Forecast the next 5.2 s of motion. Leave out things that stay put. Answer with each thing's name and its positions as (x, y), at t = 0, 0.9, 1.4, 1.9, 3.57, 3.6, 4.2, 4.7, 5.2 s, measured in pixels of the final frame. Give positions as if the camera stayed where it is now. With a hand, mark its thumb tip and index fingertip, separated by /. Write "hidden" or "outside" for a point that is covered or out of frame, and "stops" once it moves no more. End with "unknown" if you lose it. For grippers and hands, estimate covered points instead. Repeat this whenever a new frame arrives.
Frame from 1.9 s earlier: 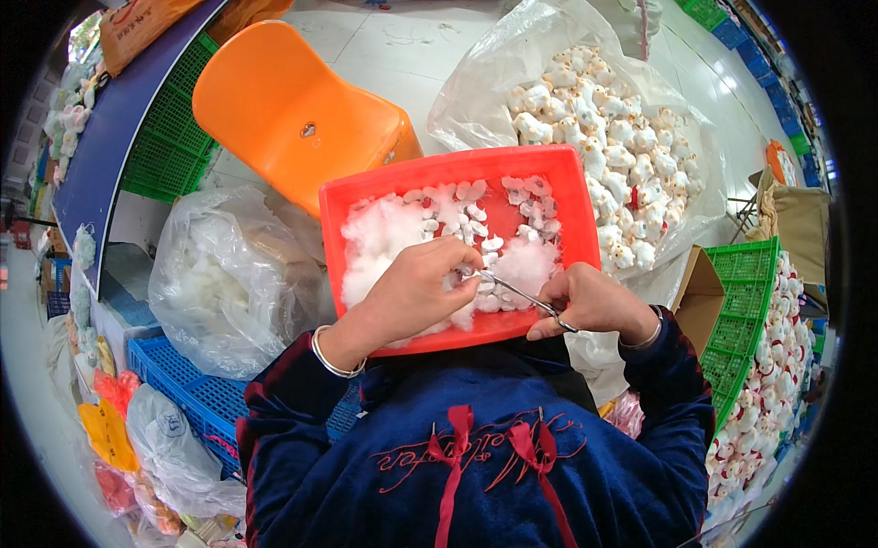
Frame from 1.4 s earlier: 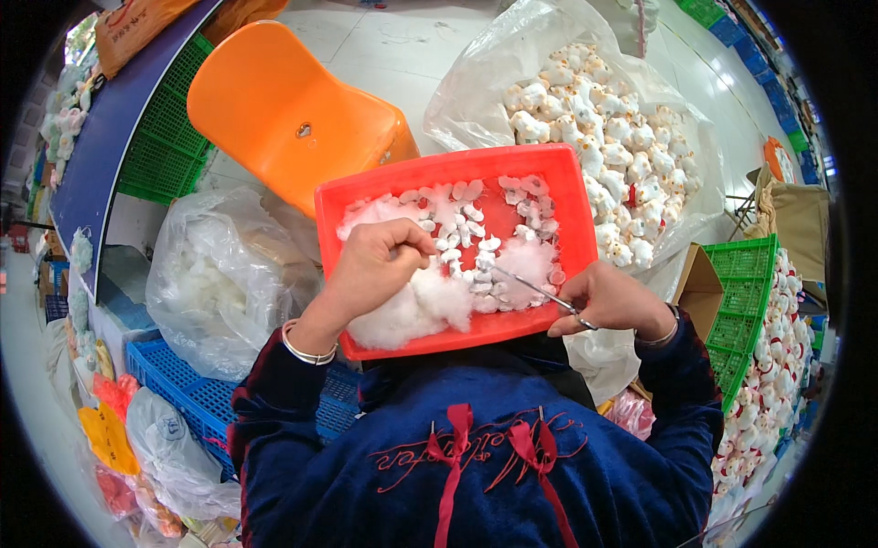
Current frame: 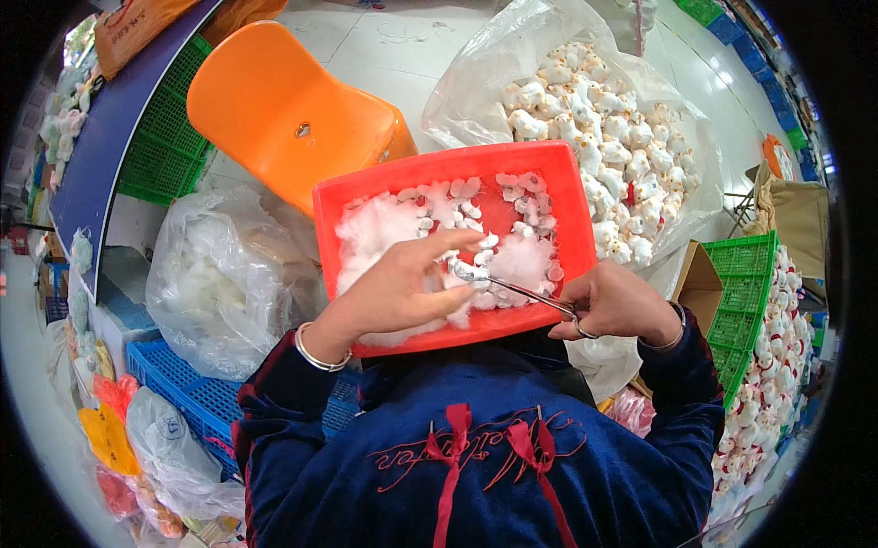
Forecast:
metal forceps: (535, 296) (526, 287) (510, 275) (485, 297) (512, 272) (512, 272) (521, 275) (527, 262) (521, 264)
small white fabric toy part: (479, 278) (459, 248) (438, 237) (433, 226) (457, 237) (457, 238) (467, 243) (460, 238) (453, 234)
tuft of white stuffing: hidden hidden hidden (440, 284) (467, 269) (467, 269) (480, 270) (481, 261) (477, 267)
left hand: (458, 287)/(478, 247) (455, 251)/(459, 243) (423, 226)/(435, 234) (417, 219)/(427, 219) (451, 259)/(469, 243) (452, 259)/(471, 243) (472, 265)/(483, 248) (469, 270)/(484, 237) (473, 266)/(483, 245)
right hand: (556, 337)/(578, 319) (538, 339)/(550, 307) (524, 333)/(529, 292) (508, 335)/(506, 296) (522, 307)/(520, 280) (521, 308)/(519, 281) (522, 308)/(516, 276) (530, 298)/(529, 267) (529, 304)/(526, 274)

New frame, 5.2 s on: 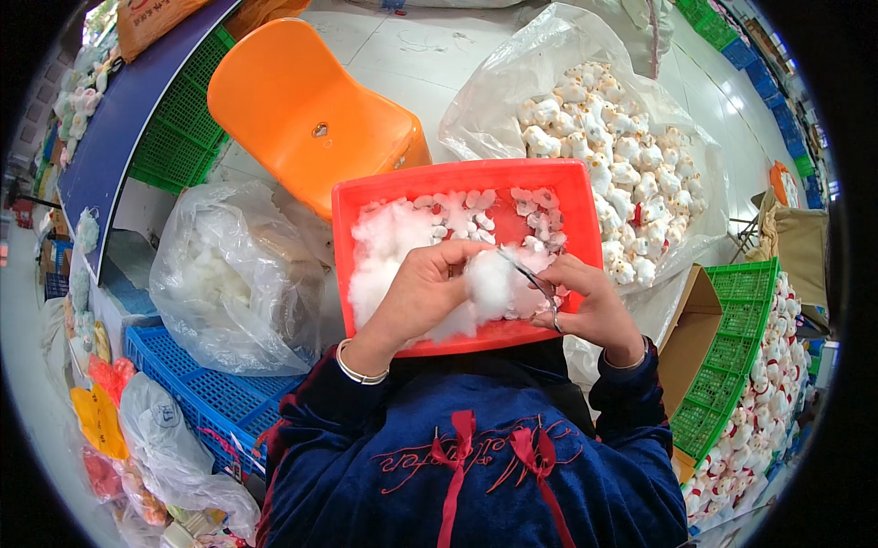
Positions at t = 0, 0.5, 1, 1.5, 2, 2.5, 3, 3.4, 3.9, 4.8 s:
metal forceps: (531, 277) (523, 266) (524, 271) (524, 278) (553, 270) (533, 280) (530, 289) (531, 282) (525, 281) (520, 281)
small white fabric toy part: (468, 243) (462, 238) (467, 233) (475, 252) (457, 251) (473, 257) (476, 269) (461, 259) (470, 262) (447, 242)
tuft of white stuffing: (490, 277) (496, 244) (495, 238) (504, 251) (491, 252) (492, 265) (494, 280) (483, 270) (489, 269) (472, 251)
left hand: (485, 276)/(496, 256) (458, 245)/(467, 235) (460, 239)/(470, 228) (479, 259)/(484, 259) (461, 259)/(465, 252) (470, 264)/(480, 255) (476, 277)/(483, 274) (465, 263)/(469, 261) (470, 264)/(474, 264) (447, 250)/(453, 242)
right hand: (536, 317)/(535, 287) (552, 302)/(557, 274) (542, 305)/(546, 278) (547, 311)/(543, 286) (568, 322)/(572, 268) (563, 313)/(555, 282) (557, 322)/(550, 292) (570, 314)/(566, 261) (553, 313)/(546, 275) (544, 328)/(541, 271)

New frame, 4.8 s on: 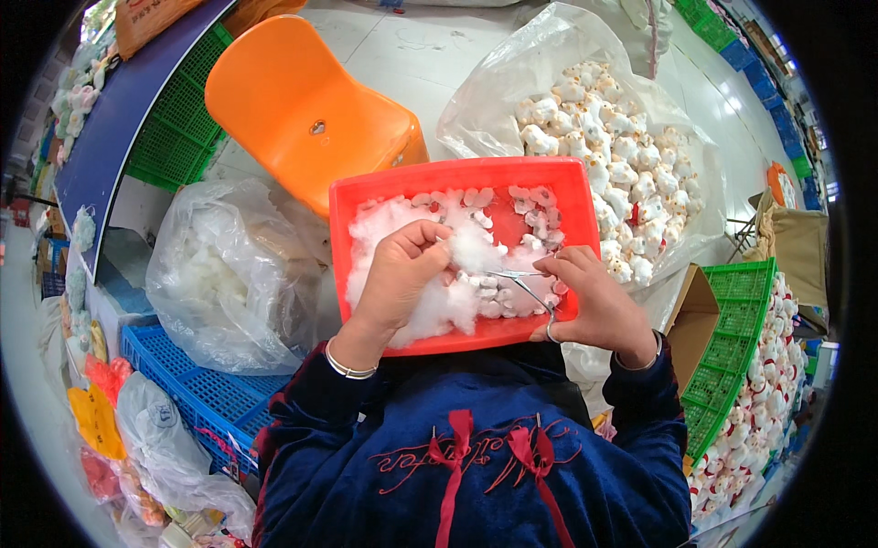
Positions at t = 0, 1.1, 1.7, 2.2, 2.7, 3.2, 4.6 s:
metal forceps: (519, 279) (520, 265) (506, 273) (530, 256) (512, 279) (509, 266) (511, 268)
small white fabric toy part: (446, 240) (456, 242) (451, 253) (440, 254) (461, 257) (452, 250) (461, 256)
tuft of white stuffing: (471, 249) (471, 250) (467, 257) (461, 266) (470, 267) (464, 257) (473, 268)
left hand: (446, 248)/(451, 240) (455, 249)/(462, 246) (455, 258)/(462, 246) (438, 260)/(447, 251) (459, 265)/(464, 260) (447, 253)/(454, 252) (462, 260)/(468, 252)
right hand: (542, 326)/(539, 269) (553, 299)/(548, 263) (542, 320)/(534, 269) (556, 300)/(558, 272) (545, 311)/(538, 281) (551, 295)/(543, 248) (549, 302)/(541, 266)

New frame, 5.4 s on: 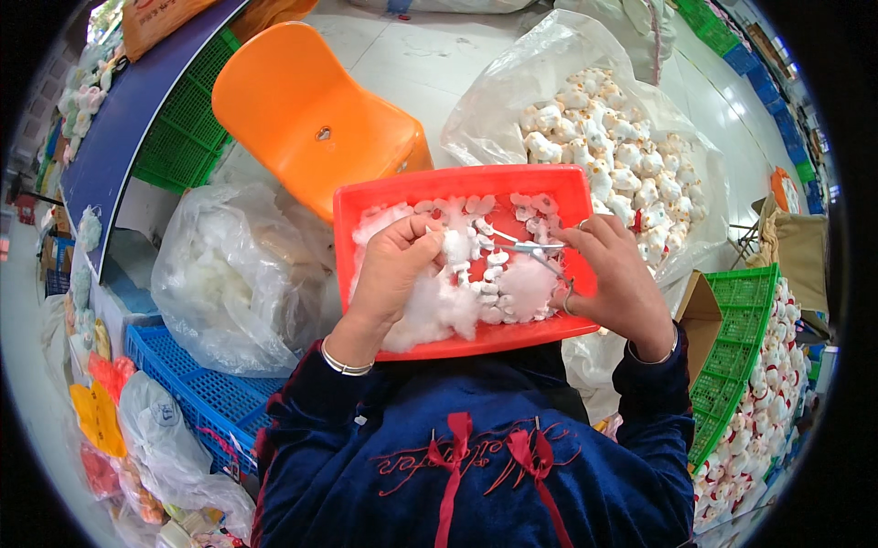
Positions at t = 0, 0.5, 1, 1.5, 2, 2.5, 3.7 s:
metal forceps: (530, 251) (513, 269) (508, 267) (515, 266) (509, 276) (507, 275) (473, 292)
small white fabric toy part: (447, 240) (464, 251) (450, 255) (449, 251) (461, 256) (451, 255) (460, 232)
left hand: (439, 234)/(444, 237) (460, 254)/(468, 250) (454, 263)/(460, 247) (439, 249)/(450, 244) (452, 258)/(461, 247) (446, 254)/(451, 246) (452, 249)/(453, 227)
right hand: (558, 293)/(557, 245) (543, 305)/(536, 269) (551, 299)/(546, 264) (549, 297)/(546, 249) (539, 310)/(535, 280) (542, 308)/(538, 267) (459, 337)/(455, 334)

